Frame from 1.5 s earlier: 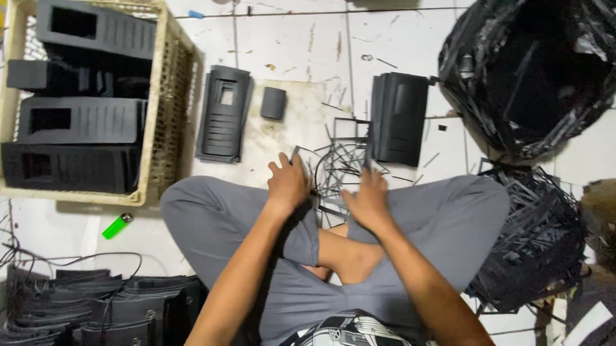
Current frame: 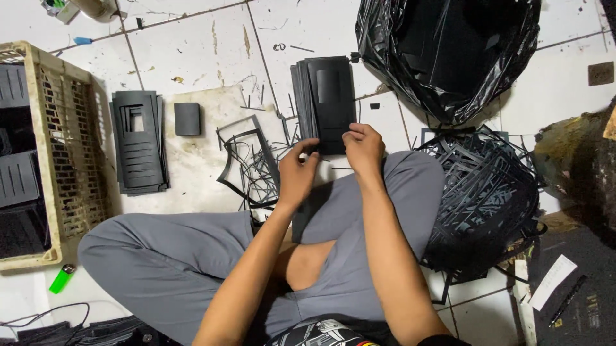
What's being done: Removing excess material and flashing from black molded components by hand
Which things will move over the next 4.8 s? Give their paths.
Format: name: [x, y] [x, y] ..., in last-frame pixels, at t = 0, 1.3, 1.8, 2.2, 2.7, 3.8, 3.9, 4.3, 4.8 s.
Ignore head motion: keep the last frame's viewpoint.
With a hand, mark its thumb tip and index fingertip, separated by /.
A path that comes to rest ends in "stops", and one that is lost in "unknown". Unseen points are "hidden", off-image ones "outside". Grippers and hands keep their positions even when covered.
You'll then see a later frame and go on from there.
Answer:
black slotted panel: [332, 106] [262, 172] [239, 193] [247, 195] [243, 194] [250, 181] [247, 183] [240, 178] [243, 180]
small black rectangular cutout: hidden hidden hidden [205, 120] [181, 124] stops
left hand: [316, 155]/[318, 141] [227, 170]/[244, 171] [225, 169]/[234, 166] [223, 170]/[231, 164] [218, 168]/[225, 160] [253, 182]/[254, 177] [251, 181]/[250, 177] [238, 176]/[244, 174] [240, 173]/[244, 178]
right hand: [349, 137]/[354, 128] [274, 181]/[273, 157] [238, 176]/[228, 167] [209, 138]/[196, 119] [193, 144]/[188, 121] [261, 173]/[263, 171] [265, 172]/[263, 174] [268, 164]/[262, 166] [254, 181]/[254, 171]

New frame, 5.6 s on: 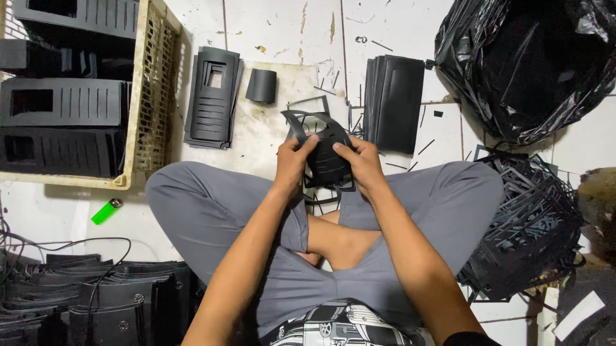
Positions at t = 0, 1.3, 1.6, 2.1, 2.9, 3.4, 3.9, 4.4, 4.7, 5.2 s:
left hand: [319, 137]/[319, 139] [326, 150]/[321, 149] [325, 147]/[320, 146] [323, 145]/[321, 145] [327, 148]/[323, 153] [321, 148]/[320, 152] [326, 147]/[323, 150] [318, 145]/[319, 148] stops
right hand: [334, 147]/[335, 142] [331, 156]/[331, 156] [324, 157]/[328, 157] [326, 156]/[330, 156] [324, 163]/[330, 159] [329, 160]/[333, 160] [327, 158]/[333, 162] [323, 156]/[329, 158] [326, 159]/[331, 160] [327, 154]/[339, 136]

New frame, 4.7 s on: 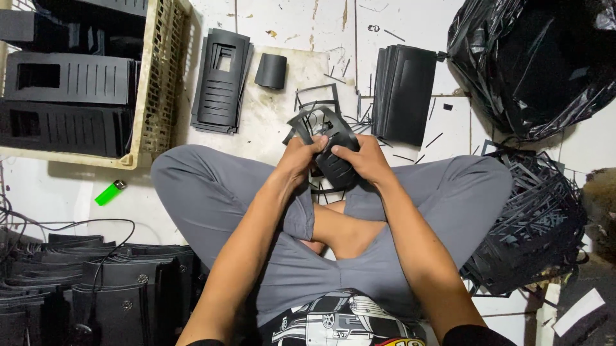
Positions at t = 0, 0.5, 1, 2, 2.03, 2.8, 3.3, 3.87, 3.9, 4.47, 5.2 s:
black slotted panel: [330, 146] [331, 144] [323, 133] [324, 137] [324, 137] [328, 141] [330, 135] [332, 136] [332, 136] [326, 132] [328, 133]
left hand: [327, 139]/[328, 141] [326, 135]/[325, 139] [327, 131]/[326, 136] [321, 131]/[323, 136] [320, 131]/[323, 136] [320, 133]/[323, 137] [321, 125]/[322, 126] [329, 141]/[325, 139] [329, 141]/[325, 139] [330, 136]/[326, 134] [330, 135]/[325, 134]
right hand: [334, 151]/[338, 152] [335, 146]/[347, 128] [333, 139]/[337, 138] [344, 133]/[340, 137] [345, 133]/[340, 137] [387, 120]/[379, 121] [354, 131]/[347, 128] [342, 140]/[346, 135] [341, 141]/[345, 135] [337, 138]/[341, 143] [340, 140]/[341, 135]

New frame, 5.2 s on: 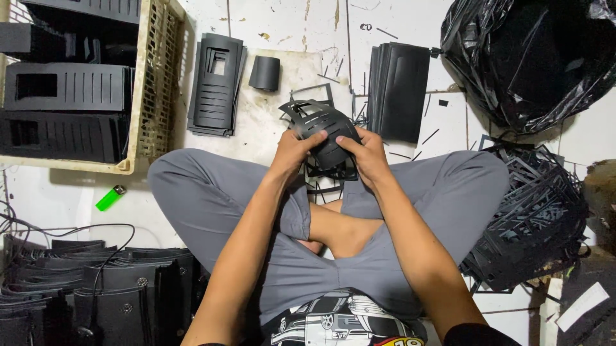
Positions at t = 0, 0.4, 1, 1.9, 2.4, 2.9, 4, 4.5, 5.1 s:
black slotted panel: [324, 133] [322, 130] [317, 122] [319, 119] [315, 119] [315, 124] [307, 118] [320, 119] [377, 114]
left hand: [327, 135]/[322, 134] [330, 136]/[325, 132] [321, 130]/[317, 131] [329, 132]/[322, 128] [311, 123]/[316, 125] [317, 126]/[315, 123] [307, 124]/[308, 129] [321, 125]/[320, 127] [302, 130]/[288, 124]
right hand: [337, 140]/[338, 135] [332, 142]/[336, 142] [322, 145]/[327, 135] [334, 140]/[333, 134] [338, 142]/[337, 137] [348, 131]/[344, 126] [345, 128]/[340, 126] [360, 123]/[359, 114] [406, 111]/[405, 108]

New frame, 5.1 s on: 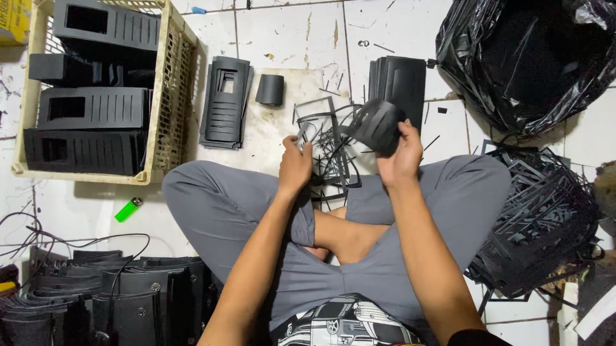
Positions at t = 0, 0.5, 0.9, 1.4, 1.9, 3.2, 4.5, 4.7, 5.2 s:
black slotted panel: [375, 127] [346, 130] [323, 131] [316, 134] [309, 132] [322, 135] [327, 139] [310, 147] [247, 102]
thin black edge trim: hidden hidden hidden hidden hidden hidden [366, 93] [347, 107] [347, 107]
left hand: [308, 145]/[295, 140] [317, 134]/[337, 155] [318, 133]/[316, 153] [310, 139]/[317, 154] [306, 135]/[311, 149] [306, 140]/[308, 126] [307, 154]/[315, 146] [292, 143]/[294, 132] [219, 110]/[216, 92]
right hand: [403, 122]/[402, 120] [368, 132]/[365, 120] [342, 148]/[356, 119] [327, 149]/[327, 148] [356, 139]/[354, 137] [362, 135]/[356, 132] [381, 108]/[357, 114] [336, 132]/[330, 124] [255, 121]/[256, 112]

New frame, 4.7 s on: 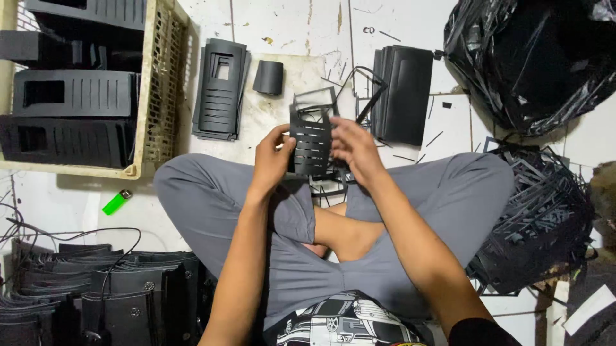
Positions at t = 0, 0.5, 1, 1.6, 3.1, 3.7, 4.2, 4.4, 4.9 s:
black slotted panel: [311, 142] [250, 94] [229, 91] [221, 87] [219, 91] stops
black slotted panel: [409, 96] [409, 96] [409, 96] [409, 96] [406, 95] [394, 93] [386, 96] [385, 97] [373, 138]
left hand: [293, 139]/[294, 126] [214, 102]/[211, 81] [206, 114]/[200, 100] [195, 106]/[195, 101] [389, 144]/[393, 130] [380, 133]/[372, 119] [367, 112]/[354, 98] [366, 106]/[358, 94] [360, 140]/[354, 149]
right hand: [340, 128]/[333, 118] [253, 113]/[254, 103] [238, 115]/[241, 101] [303, 142]/[298, 136] [426, 129]/[428, 125] [413, 111]/[408, 121] [406, 117]/[405, 118] [408, 116]/[403, 118] [390, 121]/[393, 109]

